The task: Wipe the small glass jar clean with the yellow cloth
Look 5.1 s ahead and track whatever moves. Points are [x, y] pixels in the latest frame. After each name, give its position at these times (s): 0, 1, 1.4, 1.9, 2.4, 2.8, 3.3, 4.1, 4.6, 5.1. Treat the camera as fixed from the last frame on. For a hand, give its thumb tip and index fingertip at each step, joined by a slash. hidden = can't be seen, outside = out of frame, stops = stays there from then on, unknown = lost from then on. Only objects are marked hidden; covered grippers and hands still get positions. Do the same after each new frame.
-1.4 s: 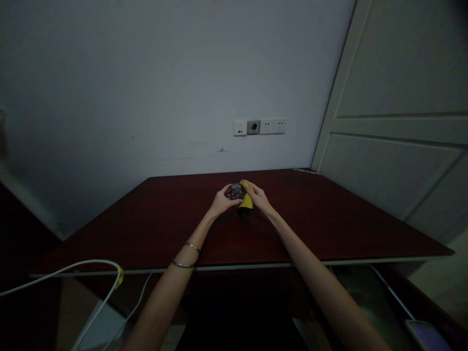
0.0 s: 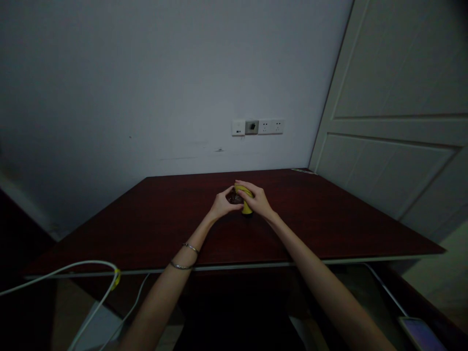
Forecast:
left hand: [242, 206]/[238, 186] [240, 198]/[237, 186] [240, 198]/[236, 186] [241, 203]/[237, 189] [241, 204]/[237, 188] [242, 203]/[236, 186] [237, 192]/[238, 191] [241, 203]/[237, 189] stops
right hand: [239, 192]/[235, 184] [243, 184]/[239, 177] [240, 186]/[236, 180] [237, 194]/[231, 188] [237, 196]/[230, 191] [246, 184]/[241, 180] [237, 200]/[241, 178] [239, 192]/[239, 184] [239, 190]/[235, 183] [235, 192]/[231, 185]

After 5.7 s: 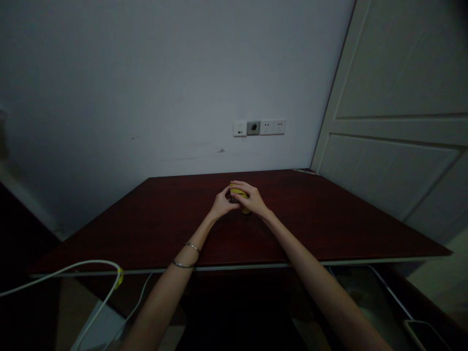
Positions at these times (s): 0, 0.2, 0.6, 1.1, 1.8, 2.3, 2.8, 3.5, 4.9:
right hand: [234, 194]/[230, 188] [236, 186]/[232, 183] [235, 192]/[231, 187] [233, 192]/[228, 188] [233, 187]/[231, 183] [240, 184]/[238, 180] [239, 183]/[236, 178] [245, 183]/[240, 181] [236, 196]/[238, 186]

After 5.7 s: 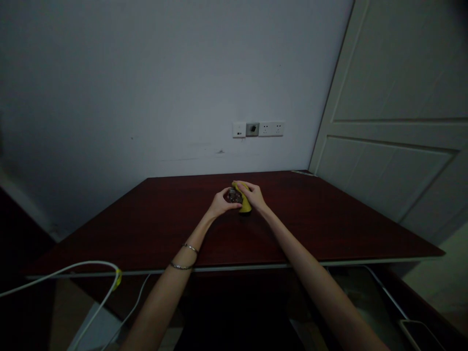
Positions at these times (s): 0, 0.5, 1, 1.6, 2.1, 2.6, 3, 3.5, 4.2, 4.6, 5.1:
left hand: [241, 205]/[236, 189] [241, 206]/[236, 189] [240, 205]/[235, 192] [241, 205]/[235, 190] [240, 202]/[237, 191] [239, 201]/[237, 190] [237, 196]/[237, 190] [231, 190]/[237, 194] [240, 205]/[235, 188] stops
right hand: [237, 185]/[234, 182] [235, 187]/[232, 184] [232, 194]/[228, 188] [236, 189]/[234, 183] [237, 185]/[235, 181] [240, 186]/[236, 182] [241, 192]/[239, 181] [234, 201]/[240, 181] [237, 193]/[238, 186] [238, 192]/[234, 186] [234, 200]/[230, 193]

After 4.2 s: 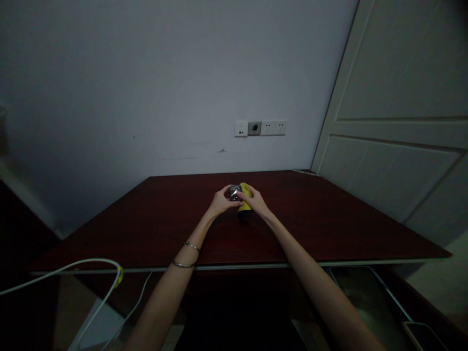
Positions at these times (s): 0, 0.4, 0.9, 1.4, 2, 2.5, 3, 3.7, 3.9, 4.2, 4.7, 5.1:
left hand: [242, 205]/[237, 188] [244, 207]/[238, 186] [242, 207]/[238, 187] [240, 206]/[238, 188] [244, 206]/[239, 186] [243, 204]/[241, 187] [243, 205]/[241, 188] [237, 193]/[236, 187] [237, 193]/[237, 189] [242, 202]/[234, 183] [242, 205]/[235, 186] [244, 206]/[236, 184]
right hand: [239, 192]/[240, 185] [240, 191]/[236, 185] [236, 199]/[232, 193] [234, 195]/[232, 188] [239, 190]/[236, 185] [242, 185]/[238, 182] [242, 187]/[237, 183] [238, 199]/[239, 178] [237, 201]/[239, 179] [239, 193]/[241, 182] [239, 192]/[237, 182] [241, 180]/[235, 181]

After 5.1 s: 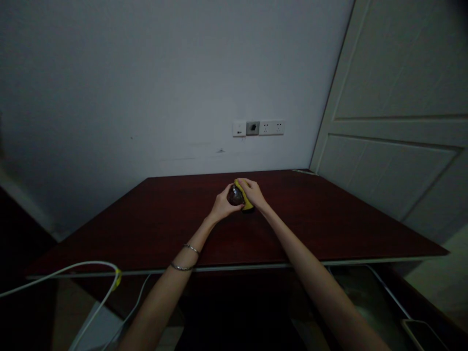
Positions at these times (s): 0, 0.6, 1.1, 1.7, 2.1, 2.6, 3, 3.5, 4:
right hand: [239, 180]/[234, 181] [236, 182]/[233, 181] [234, 188]/[231, 182] [232, 192]/[229, 185] [241, 186]/[237, 179] [241, 186]/[236, 180] [239, 182]/[235, 185] [237, 190]/[233, 185] [235, 186]/[232, 182]

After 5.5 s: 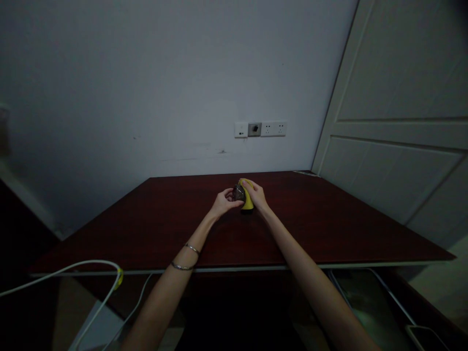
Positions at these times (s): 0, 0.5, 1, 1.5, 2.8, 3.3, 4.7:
left hand: [243, 203]/[238, 191] [241, 199]/[236, 191] [241, 199]/[237, 192] [235, 192]/[235, 190] [239, 194]/[236, 190] [235, 189]/[238, 197] [239, 208]/[236, 193]
right hand: [243, 182]/[241, 180] [235, 188]/[233, 182] [234, 195]/[230, 189] [242, 185]/[238, 175] [243, 187]/[242, 175] [237, 200]/[242, 177] [236, 194]/[234, 187]

